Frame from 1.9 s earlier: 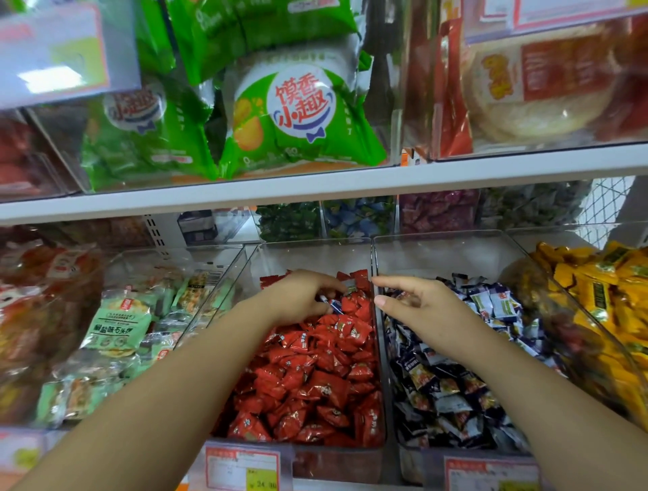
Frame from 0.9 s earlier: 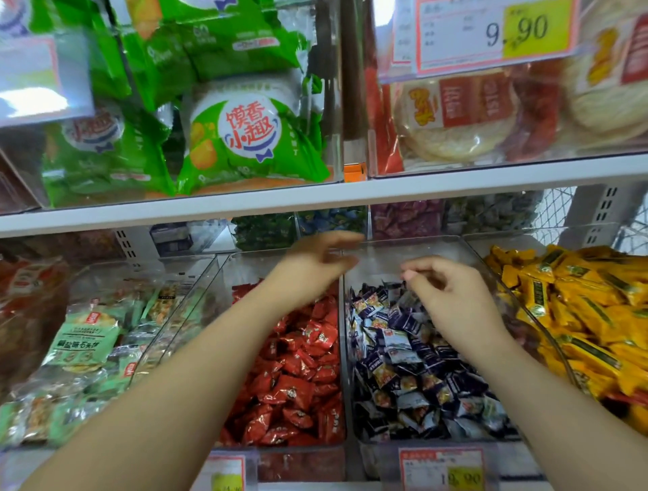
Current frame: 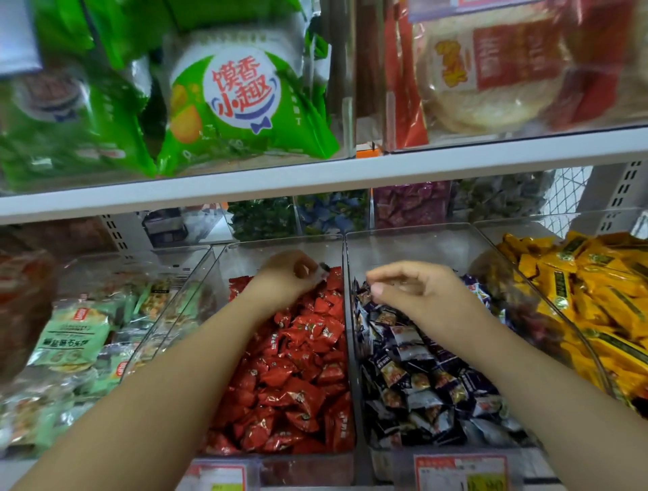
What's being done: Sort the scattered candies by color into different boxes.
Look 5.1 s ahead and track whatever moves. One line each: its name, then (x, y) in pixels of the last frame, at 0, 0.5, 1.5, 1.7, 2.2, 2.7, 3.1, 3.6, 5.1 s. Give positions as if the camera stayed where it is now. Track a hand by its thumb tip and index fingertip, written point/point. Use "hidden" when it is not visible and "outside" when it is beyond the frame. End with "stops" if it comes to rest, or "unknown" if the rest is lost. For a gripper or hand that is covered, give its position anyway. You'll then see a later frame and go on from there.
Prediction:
purple and white candy: hidden hidden hidden (265, 297) (264, 292) (261, 293) (267, 256) hidden hidden
left hand: (325, 272)/(318, 267) (345, 252)/(362, 233) (175, 309)/(187, 286) (177, 309)/(187, 286) (176, 306)/(187, 288) (179, 306)/(191, 284) (175, 305)/(188, 282) (180, 314)/(188, 295) (181, 313)/(189, 289)
right hand: (371, 284)/(362, 274) (417, 260)/(409, 256) (255, 294)/(245, 276) (261, 282)/(249, 277) (262, 291)/(260, 274) (255, 302)/(248, 287) (272, 265)/(265, 252) (375, 287)/(368, 261) (254, 305)/(248, 290)

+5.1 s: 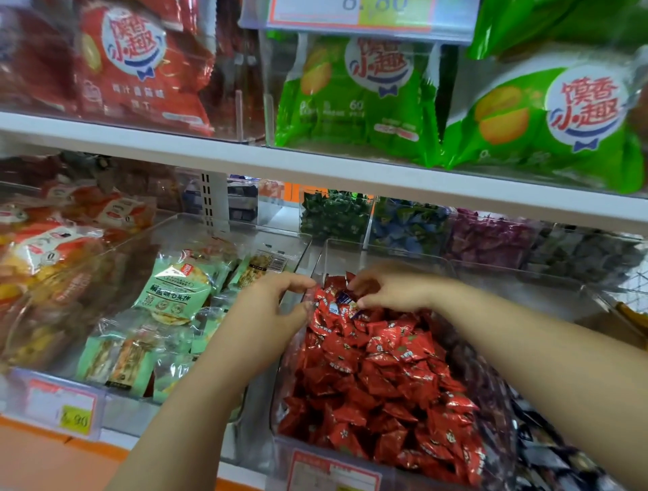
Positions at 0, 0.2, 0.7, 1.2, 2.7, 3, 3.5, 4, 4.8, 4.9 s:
purple and white candy: (344, 300) (343, 298) (347, 257) hidden hidden hidden hidden hidden hidden hidden
purple and white candy: hidden (333, 307) (333, 307) (340, 294) hidden hidden hidden hidden hidden hidden
purple and white candy: (323, 303) (323, 303) (323, 303) (323, 303) (323, 303) (323, 303) (323, 303) (347, 261) hidden hidden
left hand: (309, 297)/(320, 275) (309, 296)/(321, 275) (313, 297)/(323, 278) (311, 296)/(321, 275) (311, 299)/(319, 276) (307, 296)/(315, 273) (309, 295)/(315, 269) (310, 294)/(319, 269) (418, 295)/(422, 278) (431, 293)/(431, 276)
right hand: (354, 307)/(344, 289) (345, 310)/(333, 285) (337, 268)/(338, 261) (333, 300)/(332, 295) (504, 293)/(492, 283) (391, 283)/(380, 274) (330, 297)/(324, 285) (339, 268)/(334, 263) (476, 314)/(459, 304) (465, 318)/(447, 311)

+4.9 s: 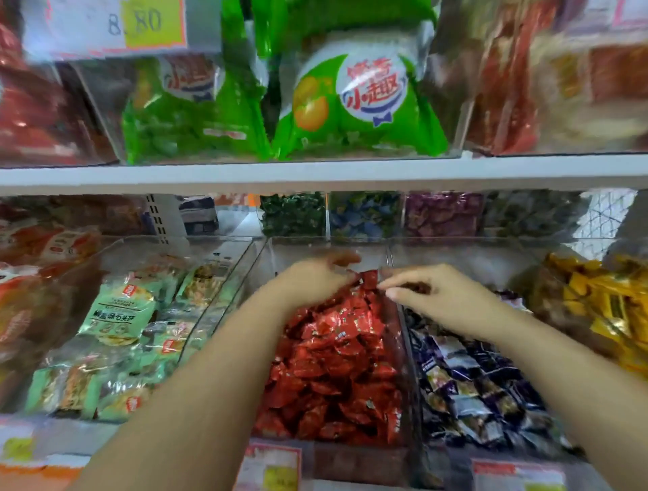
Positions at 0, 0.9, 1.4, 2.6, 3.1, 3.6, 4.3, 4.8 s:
left hand: (359, 273)/(362, 257) (340, 338)/(350, 334) (307, 269)/(314, 263) (343, 333)/(364, 317) (360, 336)/(386, 325) (325, 285)/(347, 279) (330, 315)/(351, 298) (356, 392)/(389, 411)
right hand: (384, 291)/(371, 288) (389, 291)/(374, 287) (387, 290)/(374, 286) (386, 295)/(373, 287) (387, 296)/(372, 287) (387, 297)/(372, 287) (395, 305)/(376, 288) (398, 342)/(376, 321)

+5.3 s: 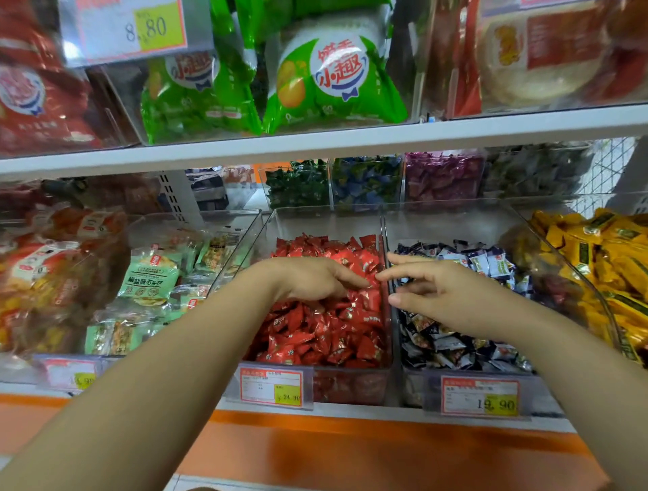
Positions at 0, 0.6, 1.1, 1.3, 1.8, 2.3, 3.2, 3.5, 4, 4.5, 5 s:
purple and white candy: hidden hidden hidden hidden hidden hidden (359, 258) (420, 250) hidden hidden hidden
left hand: (344, 291)/(372, 283) (349, 322)/(378, 332) (343, 291)/(358, 254) (326, 281)/(343, 245) (349, 313)/(371, 311) (342, 296)/(363, 281) (369, 251)/(364, 264) (418, 252)/(422, 246) (351, 321)/(369, 312) (357, 327)/(371, 317) (367, 329)/(376, 317)
right hand: (385, 298)/(367, 276) (385, 298)/(367, 276) (388, 296)/(369, 275) (389, 298)/(369, 276) (388, 298)/(368, 276) (388, 298)/(368, 275) (423, 257)/(410, 247) (429, 252)/(421, 250) (396, 290)/(371, 269) (390, 297)/(371, 271) (391, 299)/(369, 269)

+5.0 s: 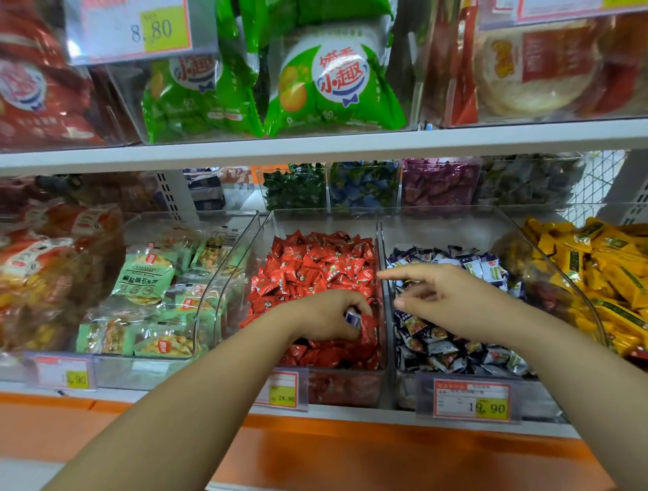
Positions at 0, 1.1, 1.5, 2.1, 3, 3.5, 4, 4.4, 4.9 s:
yellow wrapped candy: hidden hidden hidden (312, 328) (401, 253) hidden hidden hidden hidden
left hand: (362, 332)/(371, 319) (240, 270)/(248, 253) (239, 292)/(249, 273) (241, 287)/(247, 268) (343, 250)/(357, 231) (421, 248)/(430, 231) (308, 260)/(320, 245) (217, 296)/(229, 273) (225, 286)/(230, 261)
right hand: (386, 302)/(365, 272) (332, 286)/(311, 284) (285, 325)/(240, 326) (320, 294)/(297, 282) (429, 248)/(427, 253) (637, 289)/(621, 268) (434, 263)/(414, 246) (255, 322)/(241, 322) (275, 310)/(246, 288)

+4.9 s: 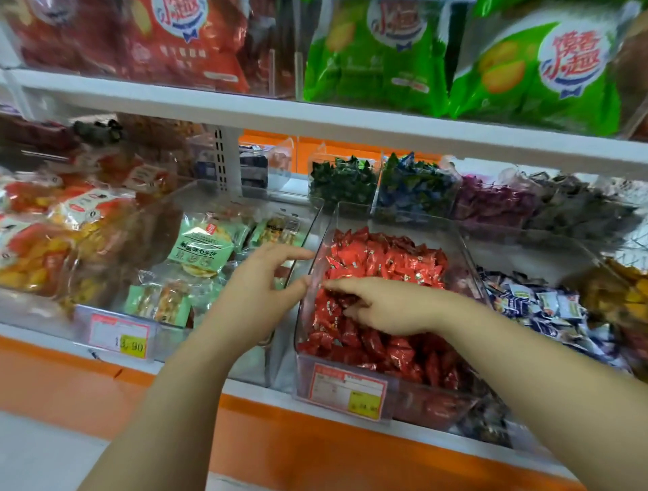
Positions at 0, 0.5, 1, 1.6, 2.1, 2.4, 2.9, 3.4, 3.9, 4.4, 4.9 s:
red wrapped candy: hidden hidden hidden hidden hidden hidden (331, 341) (401, 263) (387, 262) hidden hidden
purple and white candy: hidden hidden hidden hidden hidden hidden hidden (336, 347) (336, 347) (333, 343) (340, 316)
right hand: (349, 308)/(316, 279) (394, 295)/(368, 277) (358, 329)/(337, 292) (374, 292)/(357, 268) (349, 313)/(316, 290) (358, 292)/(332, 268) (326, 355)/(313, 339) (383, 278)/(386, 271) (394, 266)/(382, 245) (328, 354)/(310, 329) (327, 320)/(333, 314)

